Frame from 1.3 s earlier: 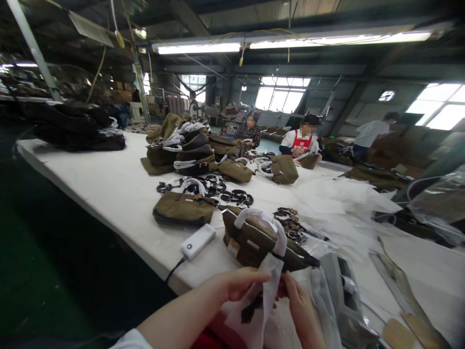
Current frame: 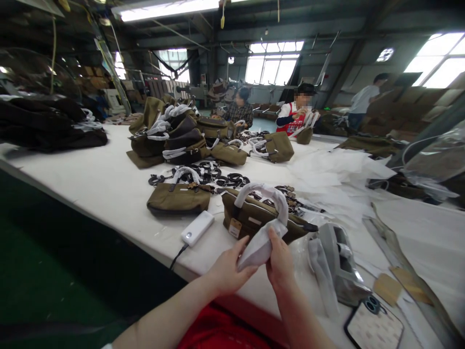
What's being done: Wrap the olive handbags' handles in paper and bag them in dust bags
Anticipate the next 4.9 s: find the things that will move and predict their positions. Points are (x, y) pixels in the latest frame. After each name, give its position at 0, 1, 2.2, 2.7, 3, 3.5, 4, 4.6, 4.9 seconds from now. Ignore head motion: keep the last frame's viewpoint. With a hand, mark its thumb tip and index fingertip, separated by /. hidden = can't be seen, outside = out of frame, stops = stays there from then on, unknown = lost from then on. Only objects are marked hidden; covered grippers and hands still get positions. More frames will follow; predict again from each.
white wrapping paper: (260, 246) (260, 244) (260, 258) (261, 257) (260, 257) (262, 255) (260, 256) (268, 254) (271, 250)
left hand: (255, 266)/(248, 235) (247, 267)/(260, 253) (256, 268)/(256, 272) (259, 267)/(257, 273) (258, 267)/(256, 273) (260, 267)/(257, 271) (255, 270)/(255, 271) (260, 271)/(258, 263) (260, 272)/(260, 270)
right hand: (272, 229)/(264, 234) (255, 245)/(258, 252) (270, 246)/(266, 257) (372, 276)/(367, 283) (367, 280)/(361, 282) (375, 310)/(378, 320) (261, 272)/(266, 284) (260, 276)/(259, 279) (259, 272)/(257, 276)

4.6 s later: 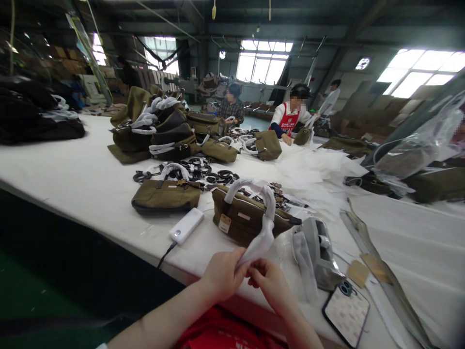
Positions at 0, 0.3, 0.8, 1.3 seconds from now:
white wrapping paper: (256, 248) (259, 244) (249, 253) (248, 253)
left hand: (248, 264)/(247, 257) (248, 265)/(248, 264) (220, 239)/(221, 245) (219, 248)/(220, 235)
right hand: (248, 269)/(247, 272) (247, 265)/(245, 269) (266, 254)/(263, 258) (263, 221)/(262, 204)

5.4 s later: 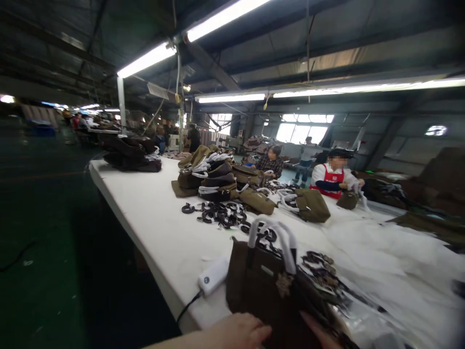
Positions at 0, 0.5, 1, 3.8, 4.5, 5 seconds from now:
olive handbag with flower charm: (265, 291) (277, 322) (290, 321) (284, 336) (282, 340) (286, 343)
coiled black strap: hidden hidden hidden hidden (229, 270) (255, 294)
left hand: (256, 340)/(267, 313) (243, 272)/(250, 252) (254, 296)/(262, 289) outside (235, 258)/(233, 256) (263, 314)/(266, 285)

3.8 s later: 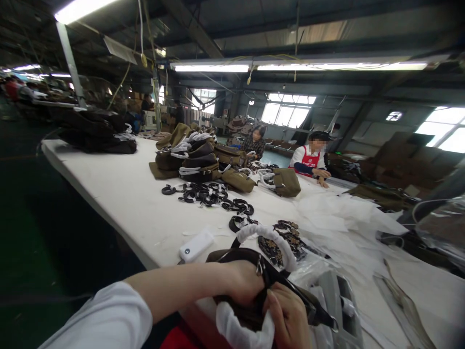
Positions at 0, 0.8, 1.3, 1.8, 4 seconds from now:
olive handbag with flower charm: (251, 281) (248, 284) (251, 286) (242, 275) (253, 251)
coiled black strap: hidden (205, 238) (227, 254) (225, 240) (235, 225)
beige dust bag: (432, 301) (432, 301) (432, 301) (432, 301) outside
left hand: (256, 308)/(253, 301) (211, 228)/(211, 227) (233, 268)/(238, 246) (231, 229)/(226, 230) (248, 263)/(245, 256)
right hand: (270, 294)/(269, 318) (284, 284)/(278, 308) (280, 285)/(273, 308) (279, 300)/(272, 329) outside

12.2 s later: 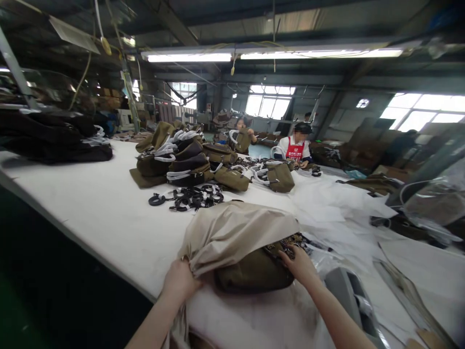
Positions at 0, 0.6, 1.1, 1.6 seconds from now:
olive handbag with flower charm: (256, 269) (241, 264) (238, 269) (249, 253)
beige dust bag: (218, 240) (185, 228) (156, 218) (172, 194)
white power bank: (191, 263) (179, 253) (170, 244) (193, 221)
right hand: (281, 252)/(286, 250) (266, 245)/(262, 245) (268, 259)/(266, 256) (279, 248)/(272, 246)

